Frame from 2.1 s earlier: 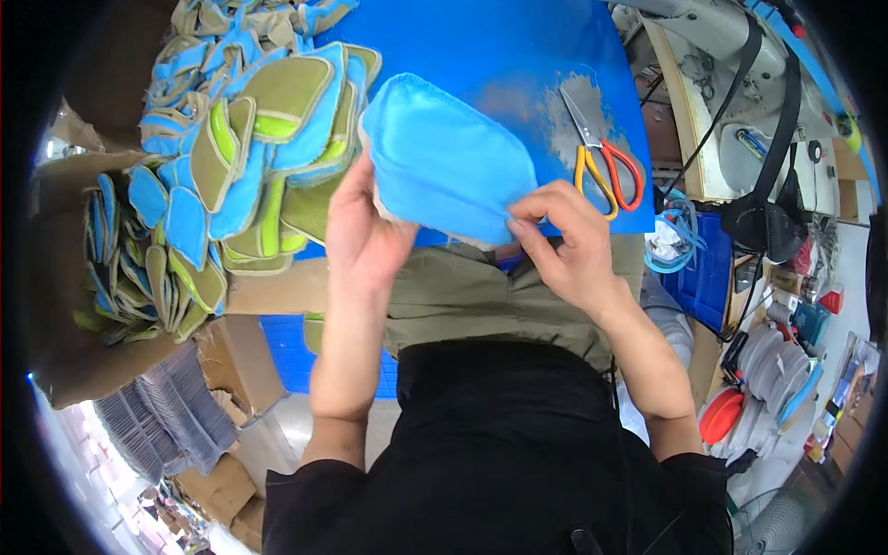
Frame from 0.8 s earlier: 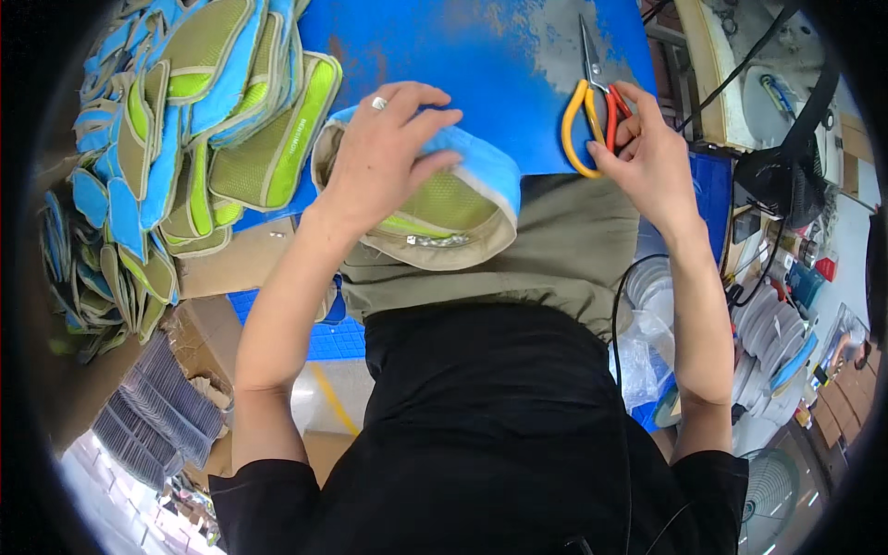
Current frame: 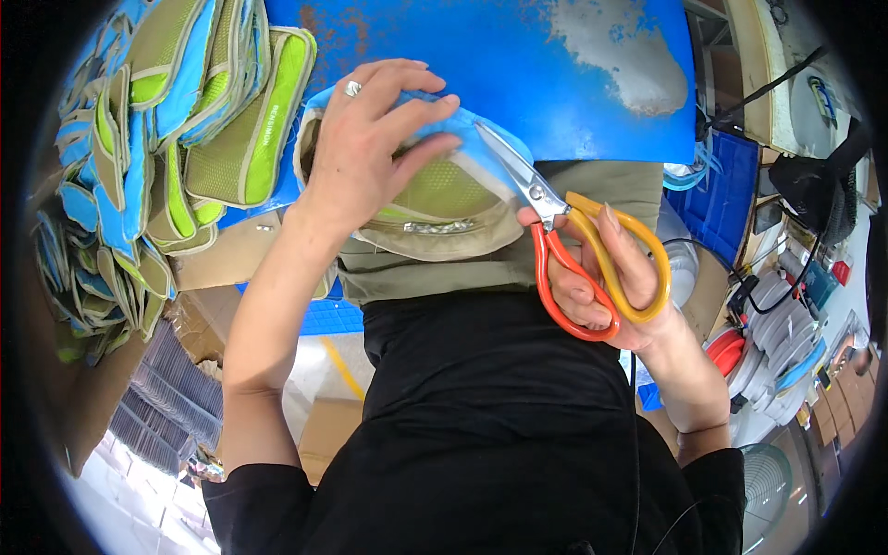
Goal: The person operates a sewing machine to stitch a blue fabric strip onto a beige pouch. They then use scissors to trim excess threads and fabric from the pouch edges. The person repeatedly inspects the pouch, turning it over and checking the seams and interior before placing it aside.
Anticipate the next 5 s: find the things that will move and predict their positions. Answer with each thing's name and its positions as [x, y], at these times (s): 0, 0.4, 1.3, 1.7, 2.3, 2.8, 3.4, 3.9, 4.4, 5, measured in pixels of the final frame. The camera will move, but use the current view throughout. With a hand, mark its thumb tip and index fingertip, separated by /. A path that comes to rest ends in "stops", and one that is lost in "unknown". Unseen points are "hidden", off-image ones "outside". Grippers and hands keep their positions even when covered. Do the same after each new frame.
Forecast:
blue and beige fabric pouch: [419, 180] [419, 179] [418, 176] [418, 174] [413, 190] [407, 183] [407, 188] [405, 195] [415, 229] [417, 234]
scissors with red and yellow handles: [562, 222] [565, 209] [564, 213] [562, 206] [561, 227] [548, 222] [537, 251] [533, 260] [509, 340] [476, 337]
left hand: [438, 137]/[452, 105] [437, 141]/[455, 108] [435, 131]/[451, 104] [438, 130]/[449, 108] [438, 135]/[449, 122] [426, 135]/[441, 127] [434, 132]/[444, 119] [404, 141]/[407, 110] [413, 198]/[407, 180] [412, 198]/[406, 185]
right hand: [605, 199]/[525, 218] [602, 191]/[523, 219] [593, 202]/[515, 224] [600, 191]/[517, 213] [585, 205]/[507, 230] [581, 205]/[506, 224] [541, 223]/[487, 234] [534, 230]/[481, 235] [561, 290]/[490, 300] [545, 288]/[479, 301]

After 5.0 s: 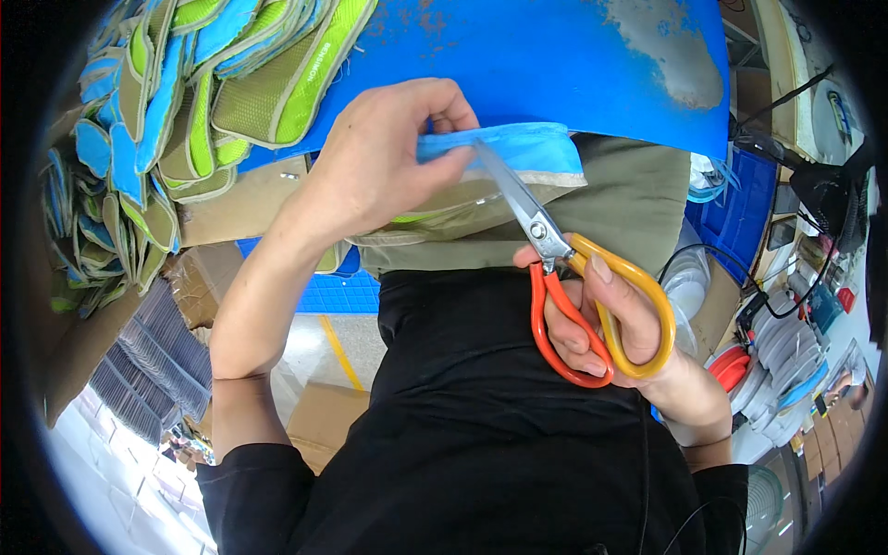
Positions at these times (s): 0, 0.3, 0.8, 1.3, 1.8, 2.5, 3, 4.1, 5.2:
left hand: [460, 149]/[455, 135] [451, 148]/[450, 136] [452, 151]/[455, 139] [454, 151]/[456, 138] [459, 153]/[465, 141] [455, 152]/[463, 140] [457, 157]/[468, 143] [454, 153]/[469, 137] [458, 161]/[466, 149]

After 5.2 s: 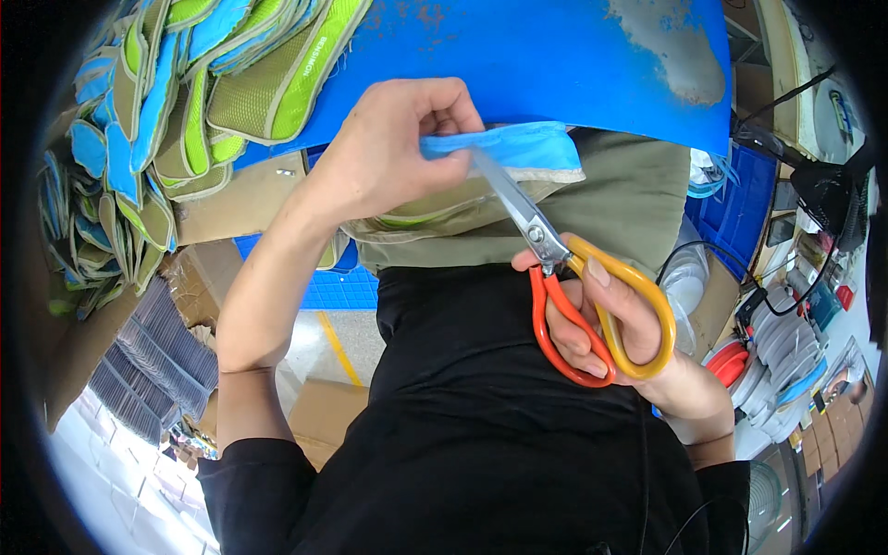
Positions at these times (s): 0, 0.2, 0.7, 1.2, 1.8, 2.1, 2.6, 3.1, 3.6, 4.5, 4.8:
blue and beige fabric pouch: [458, 189] [458, 189] [462, 181] [472, 170] [467, 165] [465, 165] [461, 153] [721, 427] [541, 123] [501, 384] [330, 183]
scissors with red and yellow handles: [556, 258] [557, 258] [565, 253] [557, 198] [538, 203] [537, 202] [585, 183] [609, 19] stops
left hand: [457, 156]/[466, 144] [459, 155]/[464, 145] [459, 146]/[464, 122] [461, 118]/[468, 109] [456, 97]/[453, 94] [465, 94]/[457, 93] [427, 84]/[422, 80] [139, 404]/[171, 296] [466, 169]/[449, 70] [502, 337]/[446, 277] [207, 254]/[171, 248]
right hand: [591, 253]/[523, 266] [591, 250]/[524, 265] [604, 240]/[533, 251] [594, 188]/[537, 191] [566, 197]/[525, 196] [564, 197]/[524, 197] [616, 213]/[580, 182] [578, 51]/outside [624, 91]/[639, 84] [604, 411]/[593, 382] [790, 316]/[771, 341]

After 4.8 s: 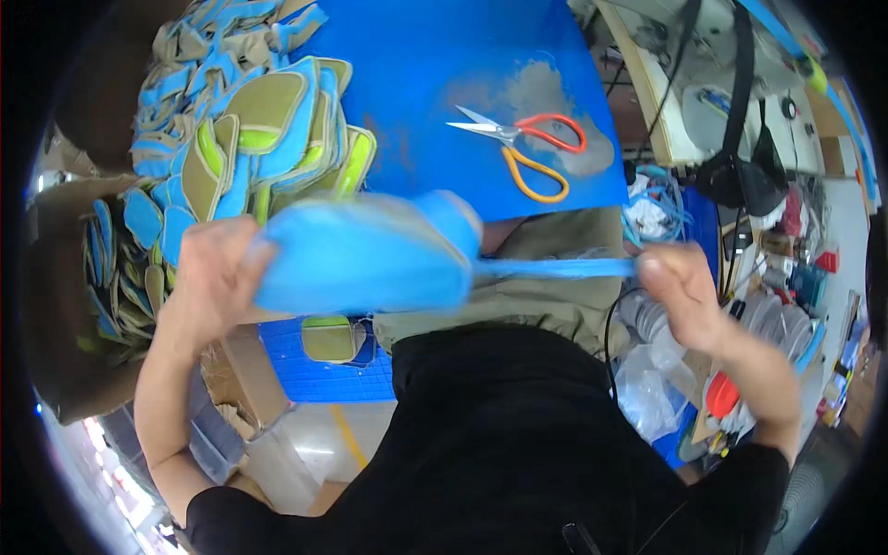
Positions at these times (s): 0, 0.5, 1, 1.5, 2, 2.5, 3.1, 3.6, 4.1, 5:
blue and beige fabric pouch: [368, 255] [443, 273] [463, 237] [483, 199] [471, 254] [359, 256] [412, 181] [405, 217] [391, 203] [378, 159]
blue fabric binding strip: [558, 268] [533, 215] [548, 186] [563, 158] [532, 71] [571, 228] [568, 151] [574, 167] [558, 130] [482, 167]
left hand: [302, 284]/[278, 278] [508, 241]/[534, 202] [474, 251]/[450, 242] [461, 182]/[481, 119] [480, 206]/[458, 186] [350, 234]/[324, 229] [382, 188]/[378, 134] [451, 173]/[437, 158] [399, 166]/[393, 158] [389, 176]/[373, 153]
right hand: [641, 267]/[658, 298] [544, 218]/[516, 210] [545, 257]/[543, 238] [592, 205]/[617, 207] [509, 156]/[516, 115] [668, 250]/[684, 249] [602, 183]/[609, 174] [638, 186]/[653, 177] [629, 169]/[649, 141] [559, 188]/[556, 160]

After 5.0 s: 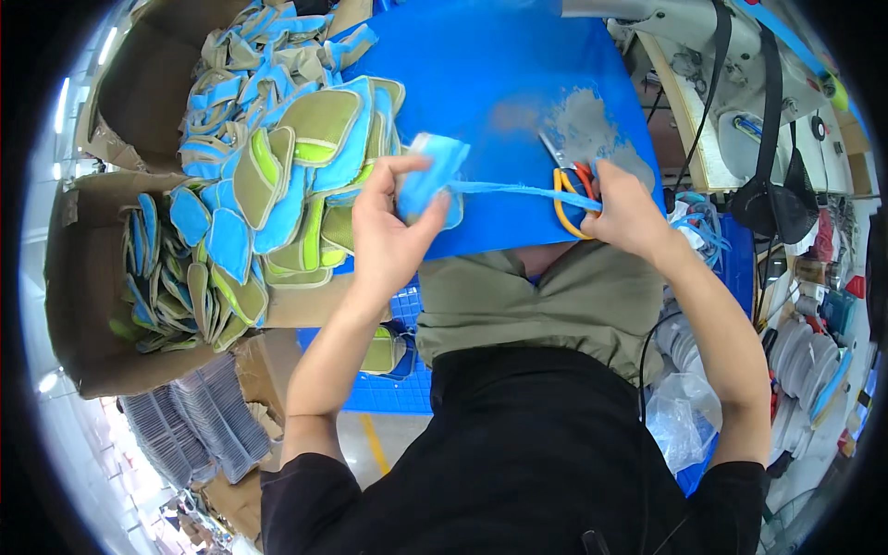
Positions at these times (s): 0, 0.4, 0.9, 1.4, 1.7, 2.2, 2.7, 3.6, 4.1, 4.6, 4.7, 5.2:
blue and beige fabric pouch: [433, 180] [435, 208] [452, 213] [439, 194] [479, 120] [518, 155] stops
scissors with red and yellow handles: [570, 176] [532, 254] [520, 242] [553, 209] [627, 177] [671, 71] [661, 20] [612, 54] [629, 214] [623, 278] [593, 279] [620, 277]
blue fabric binding strip: [530, 191] [511, 203] [519, 218] [533, 170] [612, 160] [648, 74] [647, 38] [608, 69] [593, 192] [618, 282] [640, 260] [712, 254]
left hand: [445, 197]/[430, 175] [439, 180]/[422, 148] [458, 193]/[435, 156] [440, 160]/[415, 132] [520, 90]/[492, 40] [569, 5]/outside outside outside [410, 56]/[425, 86] [624, 288]/[630, 257] [591, 268]/[599, 251] [616, 263]/[618, 256]
right hand: [603, 214]/[601, 186] [513, 286]/[532, 206] [504, 277]/[515, 195] [542, 250]/[541, 222] [632, 208]/[652, 120] [691, 109]/[648, 117] [710, 54]/[624, 58] [612, 113]/[586, 89] [611, 260]/[604, 214] [623, 321]/[641, 310] [665, 307]/[664, 315] [715, 258]/[742, 264]

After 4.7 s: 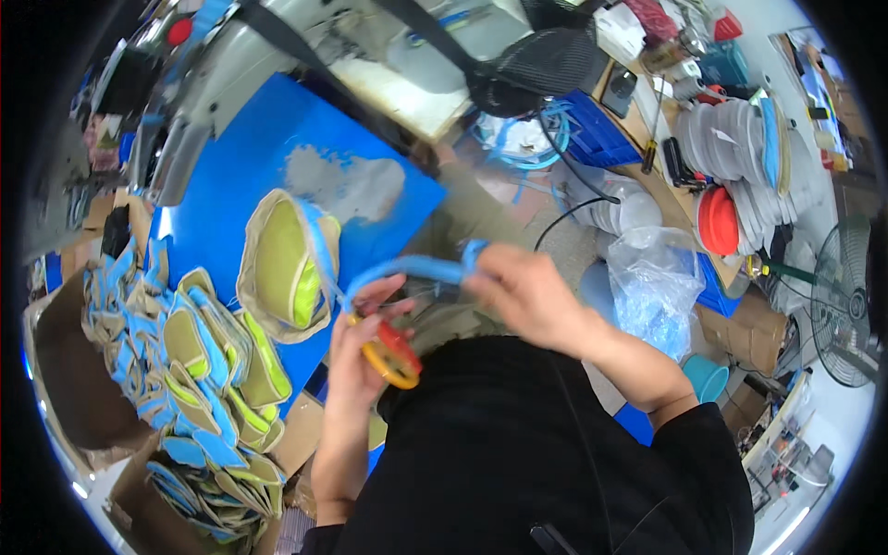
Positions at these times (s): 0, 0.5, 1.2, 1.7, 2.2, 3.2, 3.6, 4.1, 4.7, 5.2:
blue and beige fabric pouch: [287, 265] [287, 265] [295, 248] [276, 278] [243, 281] [222, 276] [202, 229] [200, 230] [191, 208] [190, 224]
scissors with red and yellow handles: [372, 336] [394, 313] [420, 257] [327, 198] stops
blue fabric binding strip: [416, 266] [536, 145] hidden hidden hidden hidden hidden hidden hidden hidden
left hand: [374, 320]/[385, 284] [392, 295]/[406, 271] [288, 250]/[257, 242] [292, 287]/[285, 300] [217, 289]/[218, 275] [169, 254]/[163, 228] [147, 191]/[138, 159] [140, 181]/[129, 159] [134, 186]/[155, 174] [130, 176]/[138, 171]
right hand: [474, 282]/[484, 284] [539, 148]/[576, 125] [423, 266]/[421, 219] [307, 249]/[310, 238] [254, 295]/[258, 286] [195, 255]/[196, 244] [164, 199]/[175, 199] [155, 181]/[168, 192] [158, 202]/[174, 201] [158, 192]/[169, 196]

